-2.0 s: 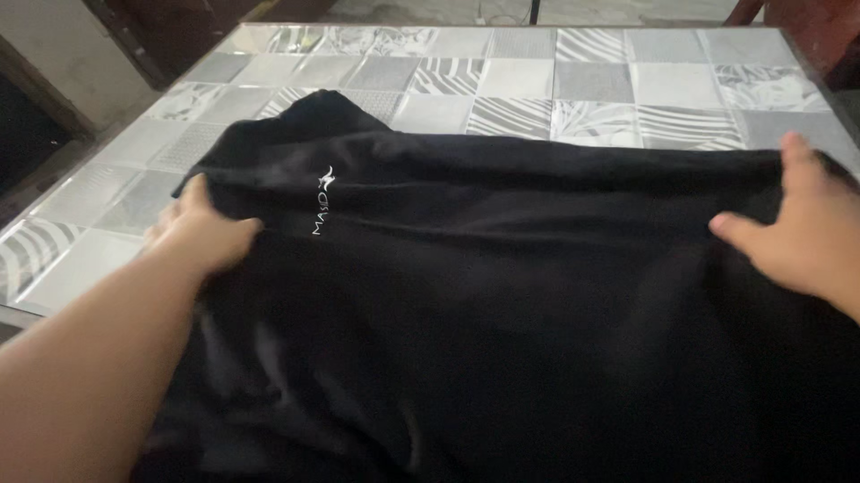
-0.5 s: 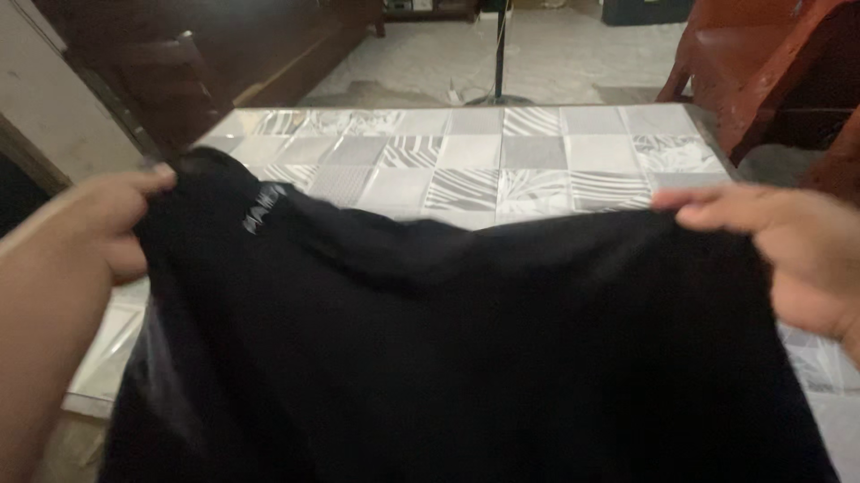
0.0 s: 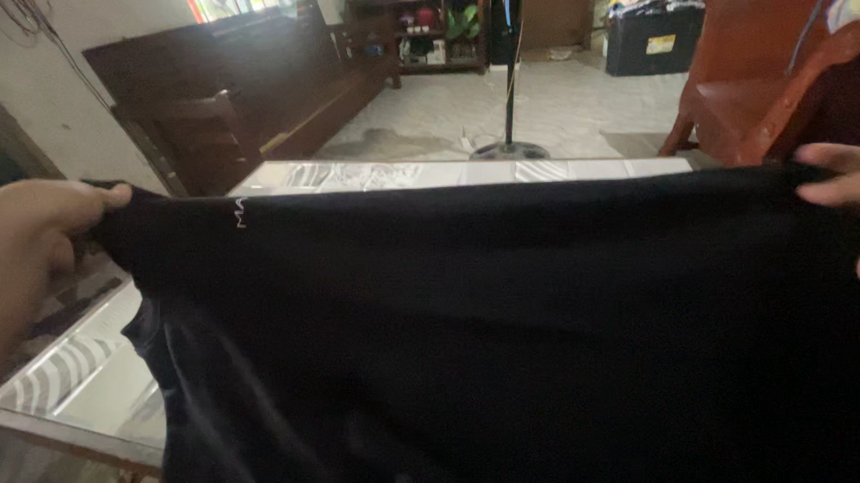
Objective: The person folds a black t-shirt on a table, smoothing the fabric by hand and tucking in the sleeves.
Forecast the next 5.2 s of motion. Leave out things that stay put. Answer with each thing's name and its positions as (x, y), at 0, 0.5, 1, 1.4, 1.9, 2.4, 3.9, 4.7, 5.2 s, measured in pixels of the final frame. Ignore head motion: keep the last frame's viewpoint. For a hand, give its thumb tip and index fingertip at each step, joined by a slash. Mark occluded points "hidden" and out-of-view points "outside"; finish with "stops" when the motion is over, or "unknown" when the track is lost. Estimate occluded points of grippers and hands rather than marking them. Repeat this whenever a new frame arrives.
black t-shirt: (484, 362) (475, 359) (451, 388) (446, 380) (479, 359) (462, 378) (449, 166) (462, 322) (451, 318)
left hand: (114, 189)/(114, 221) (66, 193)/(83, 214) (123, 256)/(120, 271) (111, 263)/(109, 283) (133, 244)/(99, 234) (140, 225)/(104, 223) (149, 144)/(174, 162) (144, 414)/(151, 428) (210, 382)/(178, 332)
right hand: (757, 170)/(748, 161) (710, 249)/(724, 234) (646, 292)/(687, 274) (671, 250)/(631, 278) (780, 184)/(779, 188) (619, 303)/(626, 222) (684, 140)/(707, 112) (740, 419)/(720, 389) (647, 429)/(646, 392)

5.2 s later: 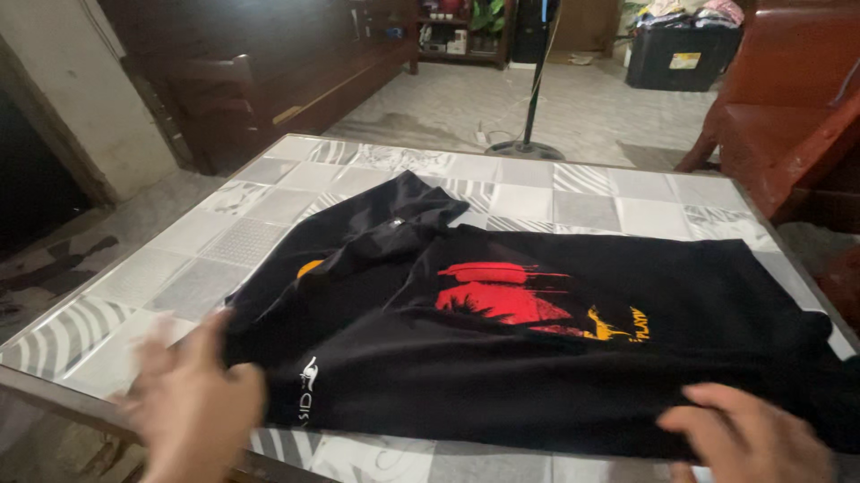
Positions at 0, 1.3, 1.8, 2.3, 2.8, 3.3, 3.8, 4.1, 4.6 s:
black t-shirt: (497, 329) (469, 327) (476, 336) (505, 332) (590, 341) (581, 338) (594, 317) (619, 344) (569, 353)
left hand: (245, 373)/(213, 317) (303, 294)/(325, 269) (397, 294)/(413, 275) (717, 448)/(721, 406) (839, 384)/(790, 400) (764, 374)/(734, 353) (763, 322)/(766, 300) (632, 361)/(598, 370) (509, 355)/(493, 341)
right hand: (685, 459)/(685, 422) (554, 402)/(558, 343) (740, 462)/(732, 436) (850, 457)/outside outside outside outside outside outside

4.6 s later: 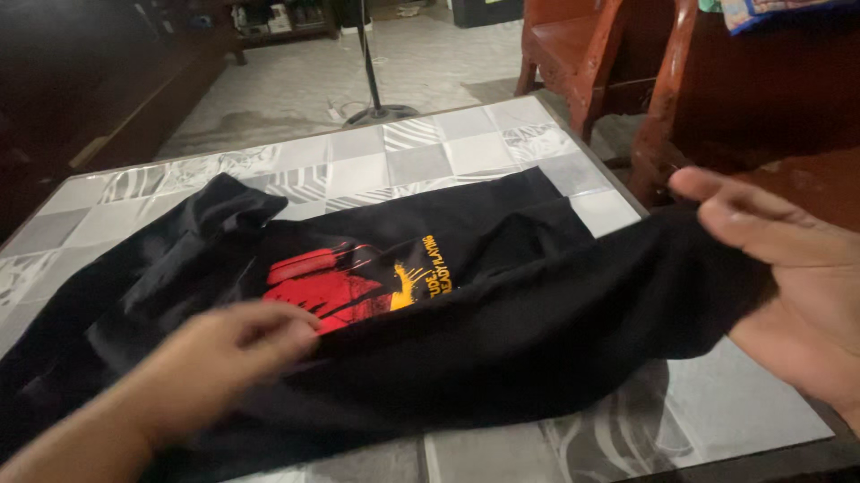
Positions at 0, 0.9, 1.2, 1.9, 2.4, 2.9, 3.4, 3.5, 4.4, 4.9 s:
black t-shirt: (349, 329) (331, 341) (311, 343) (299, 332) (291, 351) outside (312, 304) (314, 306) (304, 314) (319, 306)
left hand: (303, 351)/(303, 338) (24, 360)/(17, 367) outside outside (15, 341)/(34, 362) outside outside outside outside/(114, 464) outside
right hand: (707, 213)/(690, 189) (605, 269)/(606, 235) (596, 254)/(596, 222) (667, 185)/(664, 174) (551, 198)/(544, 214) (617, 41)/(612, 28) (624, 337)/(633, 311) (630, 351)/(638, 322) (434, 432)/(400, 393) (390, 478)/(373, 423)

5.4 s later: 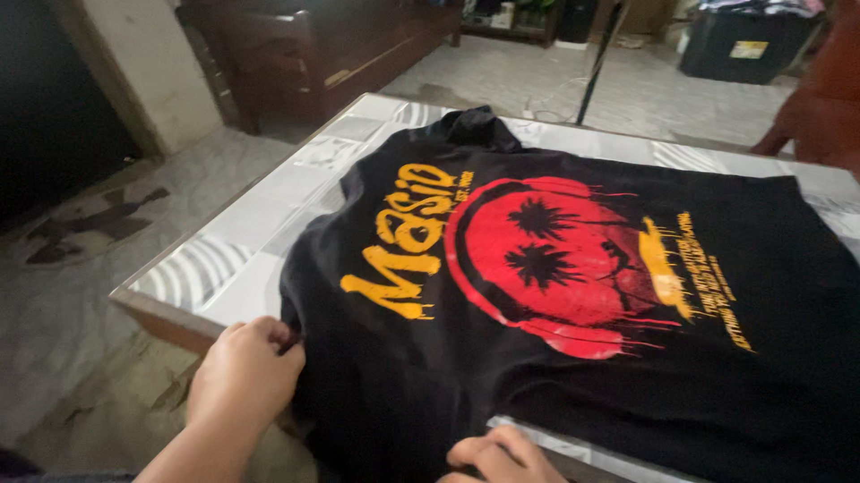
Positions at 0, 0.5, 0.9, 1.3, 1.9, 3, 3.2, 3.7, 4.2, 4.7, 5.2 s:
black t-shirt: (551, 275) (552, 274) (551, 279) (564, 281) (581, 283) (603, 288) (547, 279) (632, 302) (589, 295) (562, 314) (572, 292)
left hand: (299, 345)/(286, 340) (248, 332)/(238, 347) (305, 426)/(331, 374) (369, 437)/(385, 396) (353, 304)/(357, 272) (390, 244)/(394, 202) (529, 328)/(530, 298) (674, 469)/(668, 440) (481, 407)/(480, 378) (413, 415)/(409, 374) (393, 282)/(382, 234)
right hand: outside/(449, 475) (465, 467)/(463, 463) (474, 458)/(473, 439) (493, 381)/(492, 369) (533, 444)/(537, 361) outside outside outside outside outside outside

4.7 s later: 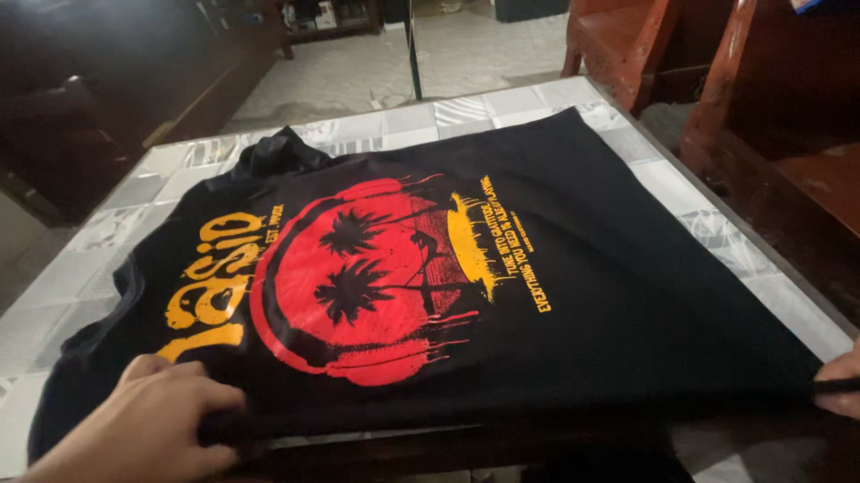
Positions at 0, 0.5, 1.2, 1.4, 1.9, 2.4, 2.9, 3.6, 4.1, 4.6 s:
black t-shirt: (390, 288) (388, 266) (406, 233) (407, 229) (408, 232) (407, 240) (404, 241) (412, 249) (412, 249) (406, 226)
left hand: (232, 460)/(230, 420) (183, 338)/(166, 292) (248, 215)/(231, 172) (321, 241)/(308, 202) (330, 241)/(326, 236) (332, 256)/(330, 222) (421, 283)/(401, 238) (450, 298)/(439, 255) (363, 271)/(355, 238) (390, 320)/(380, 299)
right hand: (806, 400)/(794, 390) (747, 222)/(751, 228) (620, 179)/(653, 130) (552, 219)/(551, 175) (593, 231)/(584, 215) (614, 195)/(591, 171) (590, 213)/(588, 201) (471, 300)/(469, 254) (616, 235)/(640, 198) (696, 231)/(716, 229)

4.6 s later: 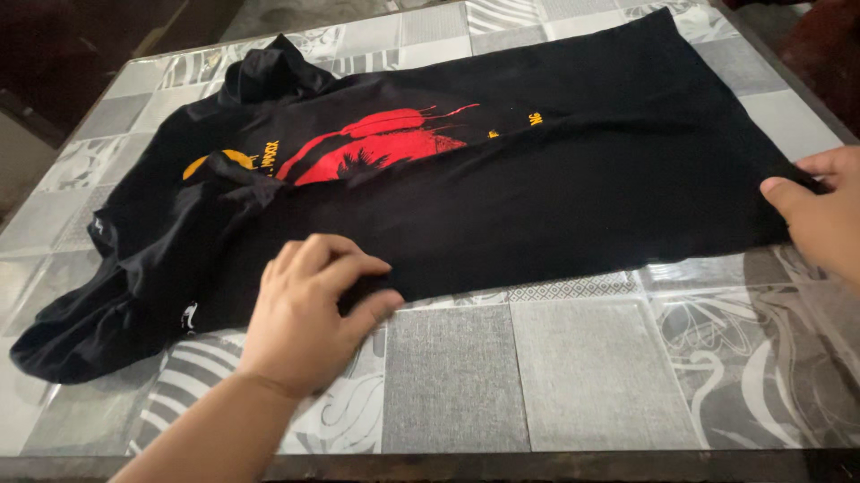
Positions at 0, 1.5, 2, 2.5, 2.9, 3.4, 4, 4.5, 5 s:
black t-shirt: (410, 174) (404, 178) (406, 171) (411, 175) (412, 176) (420, 177) (428, 219) (384, 228) (370, 246)
left hand: (388, 295)/(377, 269) (385, 306)/(382, 289) (378, 301)/(373, 288) (369, 304)/(367, 284) (349, 305)/(356, 289) (322, 307)/(336, 272) (341, 377)/(347, 335) (170, 440)/(120, 413) (6, 396)/(24, 390)
right hand: (775, 179)/(801, 177) (740, 185)/(770, 150) (762, 164)/(802, 129) (806, 191)/(847, 156) (834, 213)/(818, 206) (744, 266)/(738, 220) (802, 238)/(781, 219) (315, 399)/(269, 370) (245, 408)/(228, 382)

